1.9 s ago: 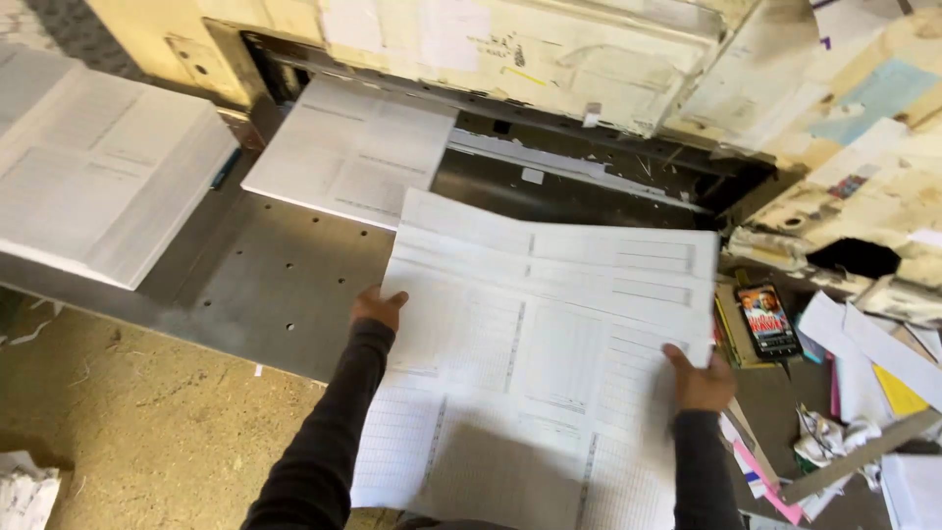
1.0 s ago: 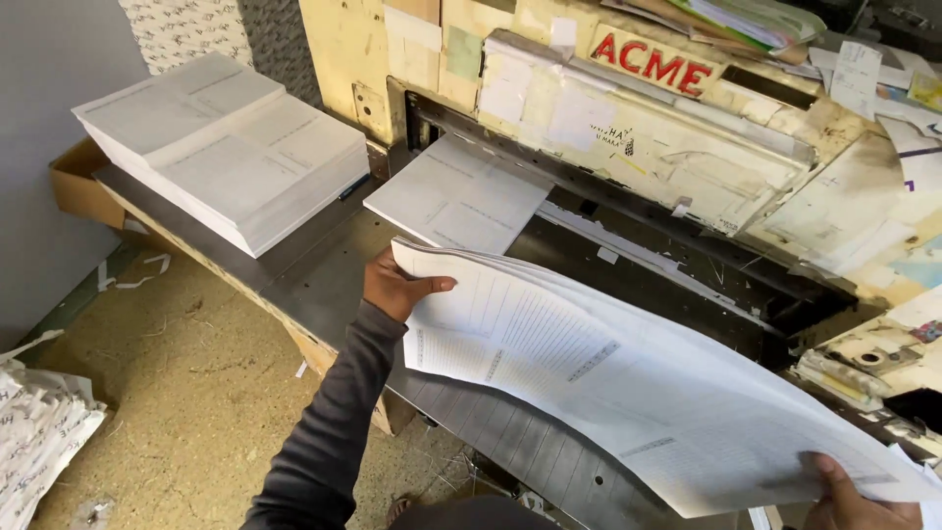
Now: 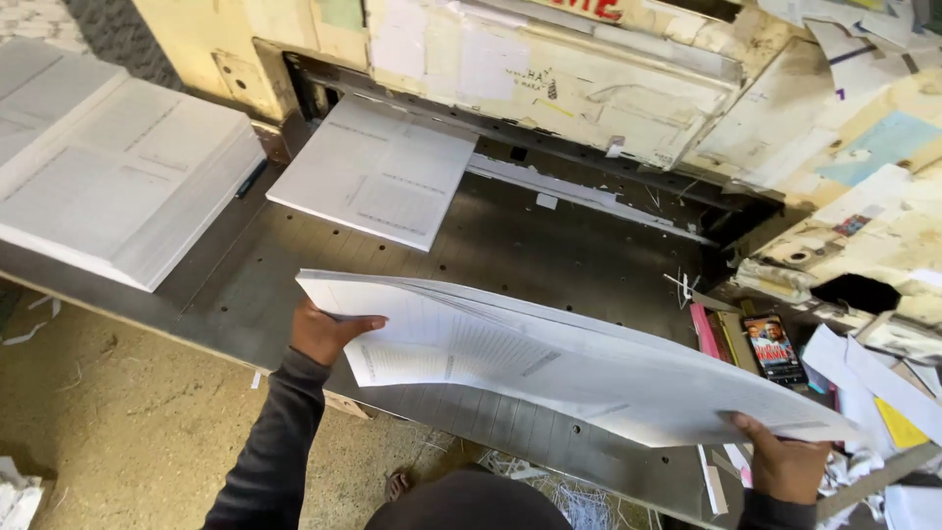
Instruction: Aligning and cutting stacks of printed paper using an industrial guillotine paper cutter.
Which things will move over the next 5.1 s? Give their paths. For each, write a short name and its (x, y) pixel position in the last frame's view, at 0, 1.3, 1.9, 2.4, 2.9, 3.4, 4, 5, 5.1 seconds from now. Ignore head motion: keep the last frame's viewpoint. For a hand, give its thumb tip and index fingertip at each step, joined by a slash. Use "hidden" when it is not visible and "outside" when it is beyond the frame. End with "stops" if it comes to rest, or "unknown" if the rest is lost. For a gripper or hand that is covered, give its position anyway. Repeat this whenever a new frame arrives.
stack of printed paper sheets: (567, 358) (548, 368) (545, 356) (539, 391) (535, 396) (649, 274) (612, 287) (621, 285) (605, 289)
left hand: (380, 317)/(360, 302) (475, 371)/(443, 364) (457, 438)/(446, 437) (454, 415)/(437, 416) (471, 360)/(448, 349) (455, 329)/(442, 299) (486, 259)/(452, 229) (480, 253)/(461, 222) (477, 281)/(460, 247)
right hand: (743, 411)/(768, 400) (569, 524)/(580, 487) (628, 488)/(626, 509) (631, 459)/(633, 474) (610, 373)/(638, 381) (782, 384)/(798, 371) (756, 319)/(806, 307) (774, 328)/(830, 314) (727, 349)/(776, 329)

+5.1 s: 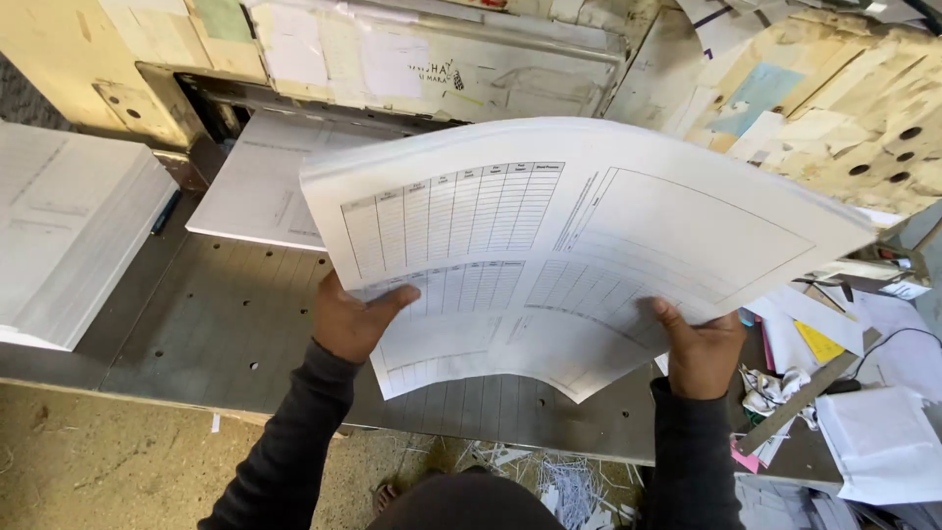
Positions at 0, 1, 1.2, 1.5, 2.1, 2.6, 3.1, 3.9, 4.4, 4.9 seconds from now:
stack of printed paper sheets: (537, 265) (409, 311) (434, 369) (415, 391) (427, 378) (435, 390) (438, 381) (452, 325) (448, 316) (441, 312)
left hand: (415, 278)/(394, 249) (393, 424)/(368, 417) (409, 461)/(402, 447) (408, 480)/(394, 473) (355, 491)/(364, 485) (311, 360)/(284, 364) (306, 335)/(280, 336) (260, 324)/(230, 314) (253, 319)/(224, 311) (257, 317)/(220, 294)
right hand: (654, 301)/(691, 275) (490, 235)/(506, 204) (419, 289)/(424, 274) (417, 315)/(417, 294) (567, 426)/(570, 434) (536, 319)/(557, 323) (538, 301)/(566, 295) (622, 292)/(668, 314) (614, 297)/(644, 306) (601, 307)/(636, 283)

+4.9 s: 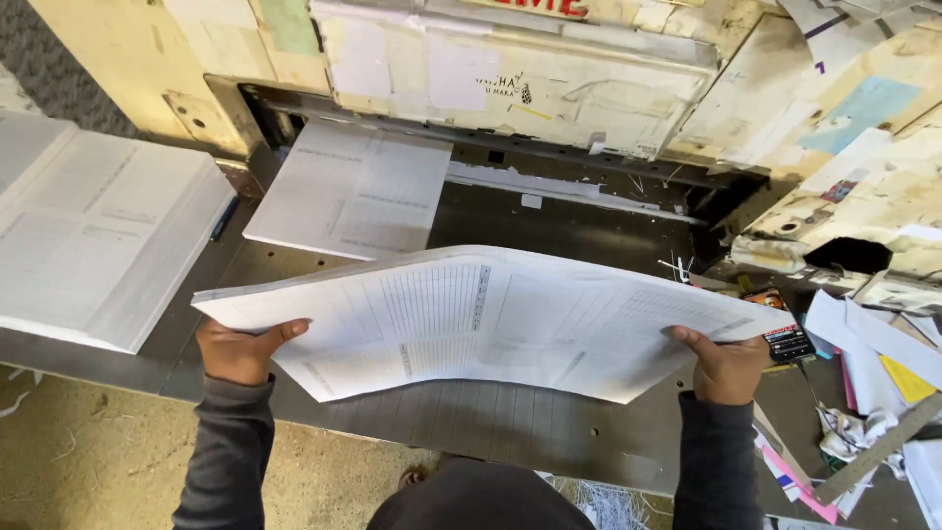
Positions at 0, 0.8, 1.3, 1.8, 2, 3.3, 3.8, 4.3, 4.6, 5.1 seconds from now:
stack of printed paper sheets: (493, 324) (486, 346) (486, 350) (478, 359) (471, 349) (462, 345) (480, 377) (486, 434) (467, 444) (384, 257)
left hand: (305, 322)/(269, 297) (363, 317)/(328, 315) (374, 324)/(327, 321) (372, 337)/(345, 327) (360, 343)/(341, 326) (341, 339)/(342, 313) (344, 395)/(344, 392) (357, 475)/(367, 457) (338, 480)/(347, 458) (300, 352)/(303, 335)
right hand: (667, 326)/(708, 301) (593, 302)/(619, 305) (572, 310)/(604, 308) (496, 282)/(524, 273) (333, 365)/(351, 309) (658, 406)/(704, 404) (473, 485)/(471, 472) outside outside (446, 318)/(454, 304)

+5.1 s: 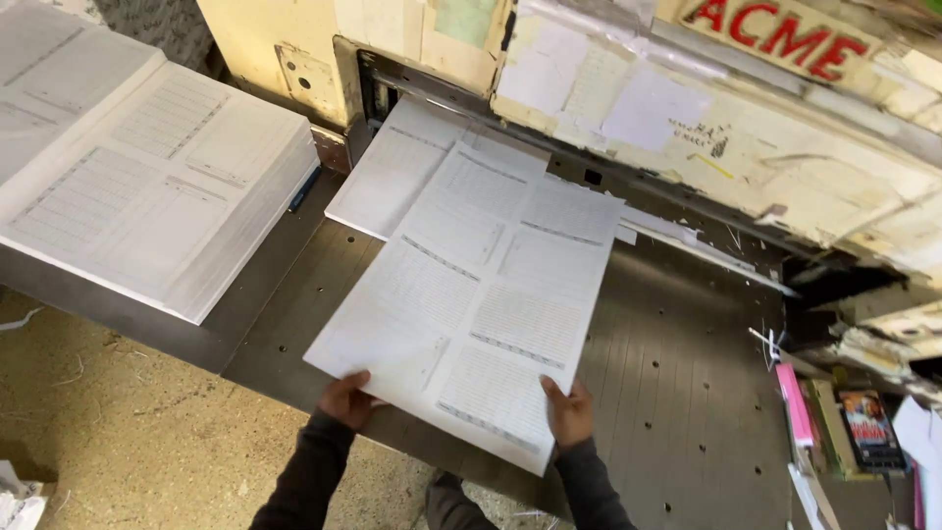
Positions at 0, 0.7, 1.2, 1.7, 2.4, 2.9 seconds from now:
stack of printed paper sheets: (478, 291) (444, 194) (441, 189) (441, 185) (434, 187) (439, 195)
left hand: (370, 375)/(370, 352) (423, 288)/(413, 280) (439, 256)/(428, 257) (352, 224)/(329, 176) (359, 245)/(327, 214) (459, 271)/(441, 271)
right hand: (544, 380)/(546, 360) (499, 218)/(515, 222) (487, 280)/(509, 265) (478, 281)/(507, 270) stops

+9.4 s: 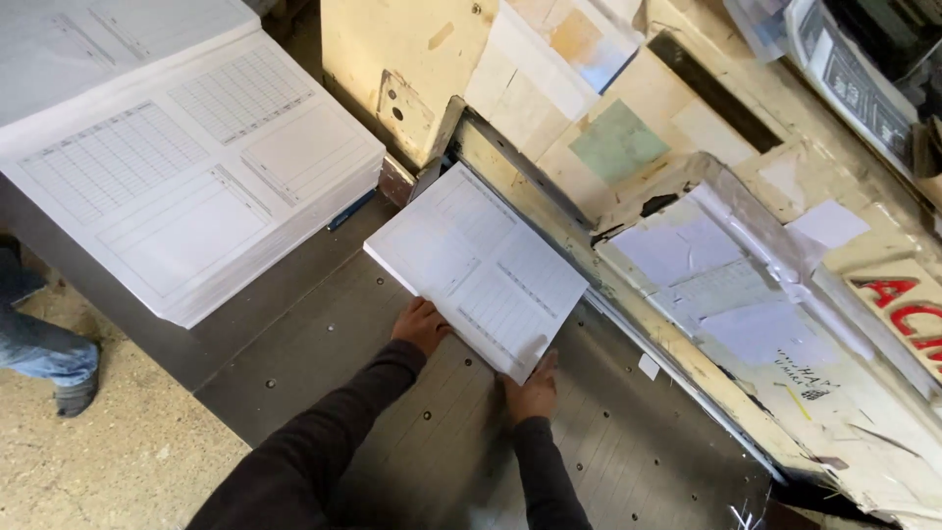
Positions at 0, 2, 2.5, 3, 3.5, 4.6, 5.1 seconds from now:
stack of printed paper sheets: (478, 269) (431, 497) (362, 512) outside outside outside outside
left hand: (453, 326)/(440, 323) (329, 469)/(320, 469) (301, 522)/(278, 497) outside outside unknown

